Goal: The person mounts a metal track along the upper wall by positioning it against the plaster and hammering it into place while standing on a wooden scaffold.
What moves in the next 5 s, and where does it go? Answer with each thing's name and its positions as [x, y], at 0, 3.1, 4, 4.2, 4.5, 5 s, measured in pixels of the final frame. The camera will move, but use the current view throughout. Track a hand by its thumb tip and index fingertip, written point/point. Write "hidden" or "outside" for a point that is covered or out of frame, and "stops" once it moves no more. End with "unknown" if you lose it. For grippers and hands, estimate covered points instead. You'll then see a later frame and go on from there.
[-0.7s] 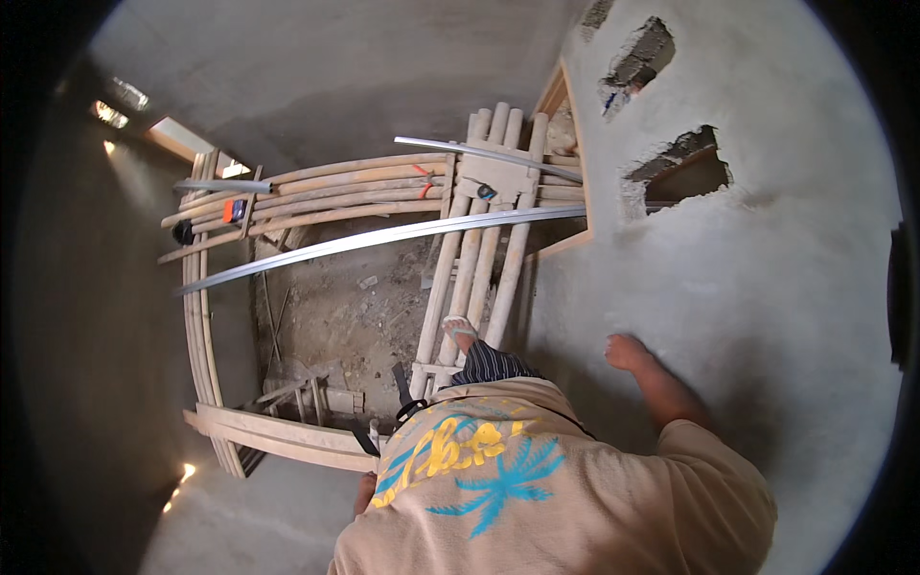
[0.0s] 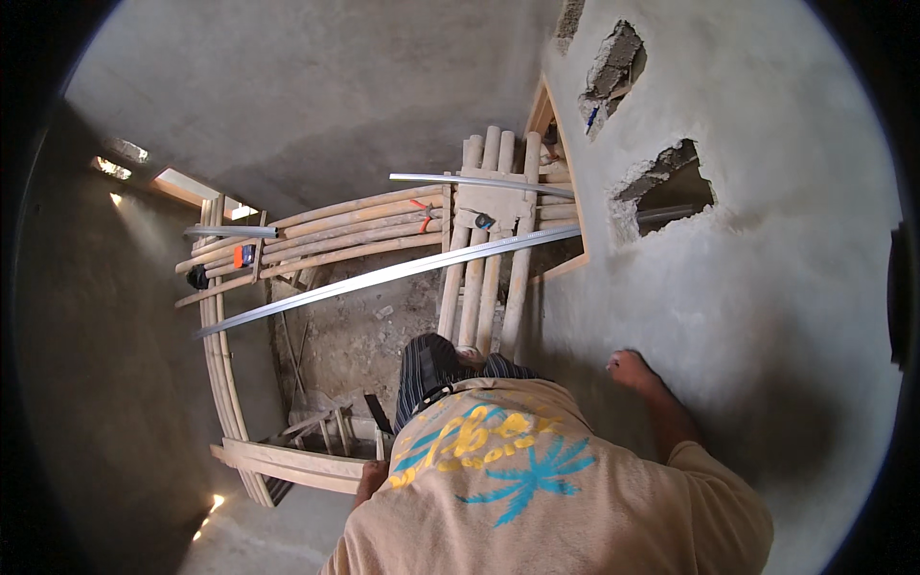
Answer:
claw hammer with wooden handle: [379, 444] [290, 251] [269, 178] [273, 144] [282, 115] [280, 133]
left hand: [390, 466]/[389, 464] [305, 258]/[309, 263] [268, 172]/[277, 169] [275, 135]/[289, 134] [286, 99]/[306, 101] [280, 124]/[298, 127]

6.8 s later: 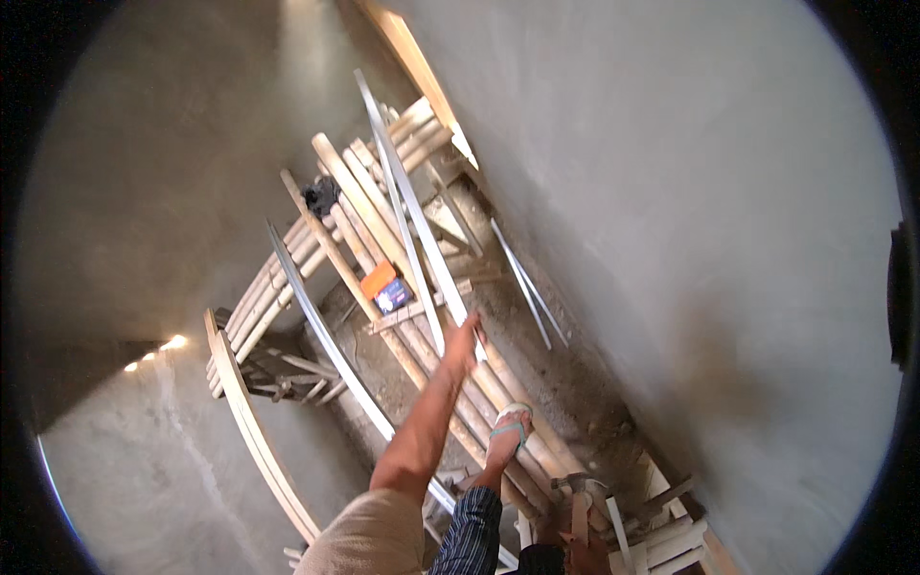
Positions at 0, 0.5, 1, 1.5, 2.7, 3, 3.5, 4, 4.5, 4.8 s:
claw hammer with wooden handle: [581, 515] [640, 526] outside hidden hidden hidden hidden hidden hidden hidden
left hand: [472, 316]/[477, 328] [528, 314]/[533, 341] unknown
right hand: [569, 538]/[568, 545] [614, 564]/[624, 545] outside unknown

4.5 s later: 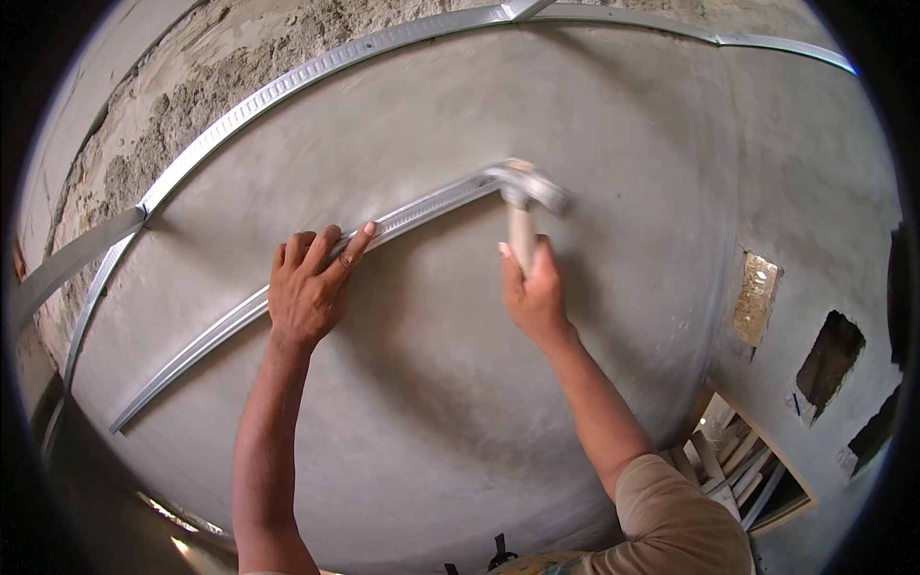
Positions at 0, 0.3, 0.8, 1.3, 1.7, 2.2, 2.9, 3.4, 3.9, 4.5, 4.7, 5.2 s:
claw hammer with wooden handle: [522, 230] [489, 248] [547, 258] [568, 259] [554, 274] [495, 268] [573, 270] [565, 279] [510, 286] [586, 287] [585, 285] [566, 269]
silver metal track: [285, 287] [290, 288] [298, 291] [330, 289] [318, 297] [307, 306] [333, 320] [327, 322] [316, 331] [336, 343] [342, 344] [343, 345]
left hand: [344, 261]/[370, 225] [344, 262]/[370, 225] [364, 262]/[364, 229] [373, 275]/[378, 258] [371, 276]/[378, 256] [379, 273]/[369, 249] [390, 290]/[388, 281] [388, 287]/[388, 283] [389, 287]/[387, 283] [404, 301]/[402, 302] stops
right hand: [511, 249]/[526, 246] [478, 269]/[496, 254] [521, 277]/[537, 276] [539, 268]/[555, 272] [519, 279]/[533, 279] [485, 292]/[503, 289] [553, 287]/[566, 290] [532, 287]/[546, 283] [495, 303]/[512, 295] [567, 310]/[580, 313] [565, 304]/[579, 307] [549, 287]/[563, 287]

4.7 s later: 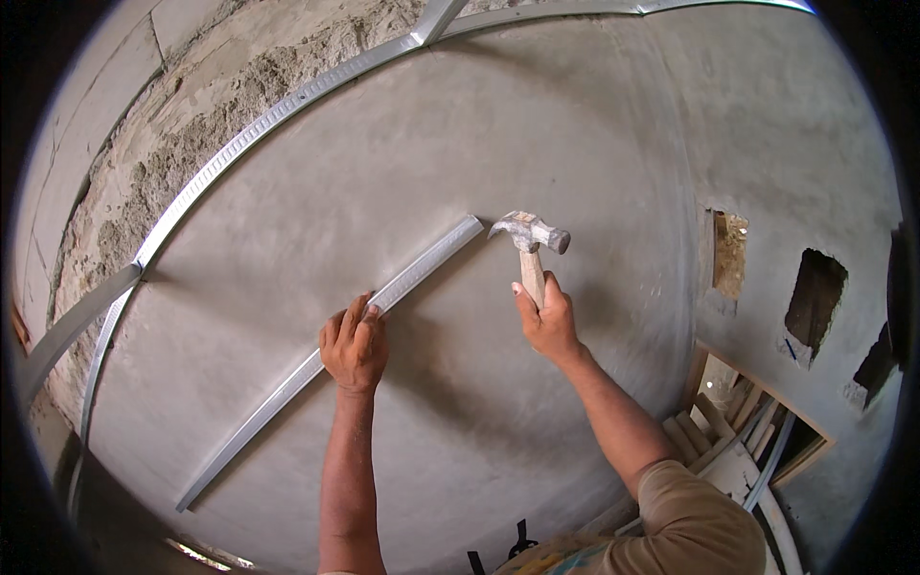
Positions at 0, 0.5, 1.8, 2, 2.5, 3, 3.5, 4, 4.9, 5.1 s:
claw hammer with wooden handle: [530, 269] [511, 258] [567, 309] [578, 312] [534, 241] [453, 182] [430, 210] [414, 221] [459, 182] [476, 182]
silver metal track: [322, 356] [323, 357] [330, 371] [329, 377] [268, 312] [270, 310] [273, 312] [267, 316] [279, 306] [272, 313]
left hand: [377, 314]/[371, 314] [373, 314]/[372, 312] [390, 323]/[390, 314] [389, 325]/[394, 314] [323, 257]/[332, 230] [327, 258]/[333, 230] [330, 255]/[337, 233] [329, 257]/[334, 232] [333, 253]/[325, 225] [339, 252]/[328, 228]
right hand: [514, 289]/[529, 290] [499, 277]/[513, 275] [546, 330]/[558, 335] [562, 332]/[572, 335] [522, 276]/[533, 274] [445, 213]/[465, 213] [428, 239]/[444, 230] [404, 259]/[424, 250] [456, 213]/[474, 213] [461, 218]/[477, 219]

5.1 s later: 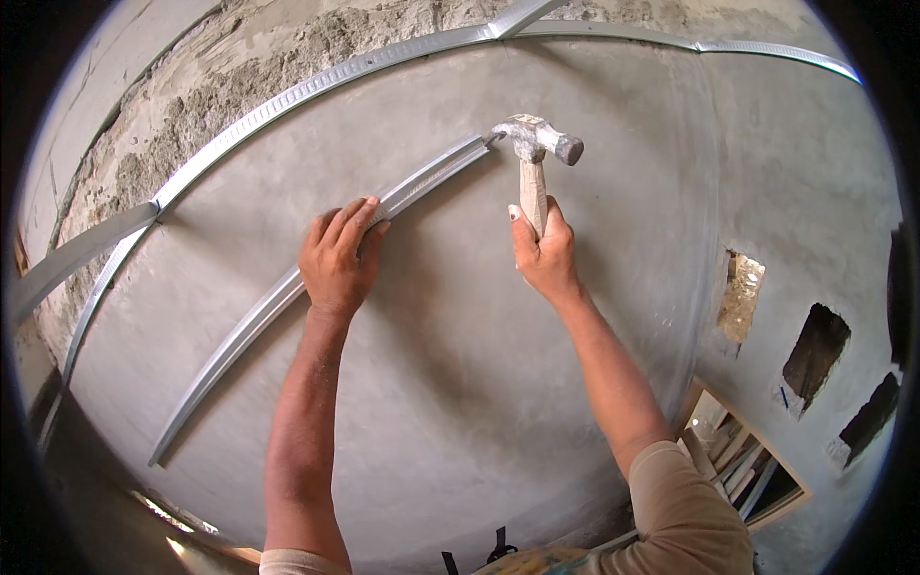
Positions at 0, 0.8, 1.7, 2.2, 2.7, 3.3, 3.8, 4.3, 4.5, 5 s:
claw hammer with wooden handle: [532, 183] [521, 194] [519, 228] [488, 222] [548, 219] [552, 228] [535, 215] [513, 222] [500, 249] [522, 239]
silver metal track: [299, 277] [322, 282] [324, 282] [324, 281] [331, 288] [341, 293] [351, 288] [344, 293] stops
left hand: [381, 226]/[376, 199] [395, 236]/[390, 230] [436, 209]/[424, 186] [438, 208]/[423, 188] [448, 214]/[435, 198] [449, 221]/[442, 213] [449, 223]/[445, 215] [452, 220]/[432, 197] [453, 221]/[433, 198] [448, 224]/[440, 199]
right hand: [512, 215]/[526, 219] [511, 224]/[528, 226] [494, 244]/[512, 239] [482, 246]/[497, 240] [523, 248]/[537, 251] [527, 246]/[538, 238] [519, 243]/[534, 242] [503, 258]/[518, 256] [489, 266]/[506, 261] [508, 260]/[522, 256]

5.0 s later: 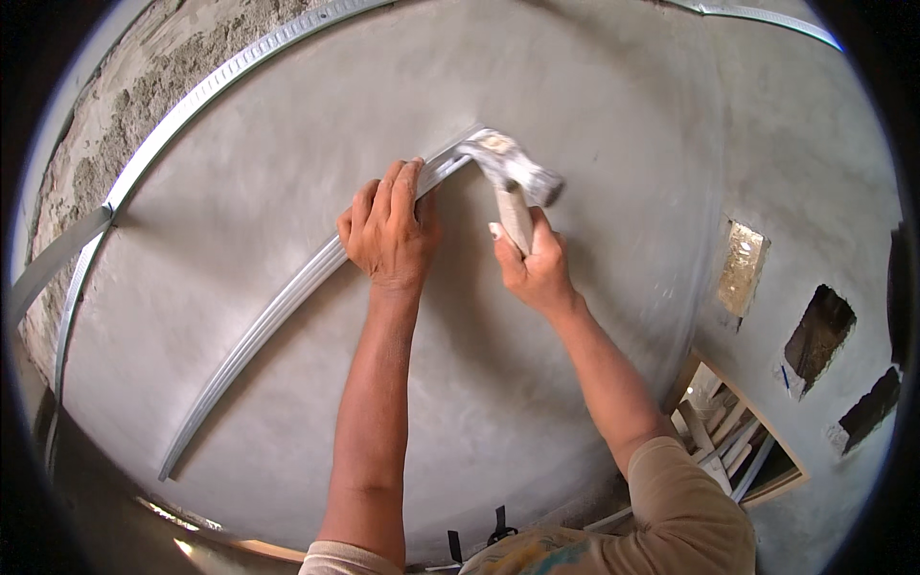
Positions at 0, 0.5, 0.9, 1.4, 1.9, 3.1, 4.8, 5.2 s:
claw hammer with wooden handle: [512, 206] [548, 182] [554, 183] [546, 194] [531, 188] [531, 212] [533, 239] [532, 225]
silver metal track: [308, 279] [307, 281] [315, 293] [327, 296] [334, 290] [329, 303] [346, 311] [342, 316]
left hand: [425, 190]/[413, 162] [438, 185]/[416, 166] [445, 193]/[433, 190] [454, 189]/[443, 168] [453, 190]/[447, 168] [448, 198]/[434, 169] [462, 209]/[449, 185] [464, 211]/[445, 180]
right hand: [496, 231]/[512, 225] [521, 205]/[526, 214] [529, 202]/[528, 214] [524, 218]/[529, 227] [516, 215]/[531, 214] [515, 246]/[529, 250] [525, 256]/[537, 243] [513, 249]/[527, 248]

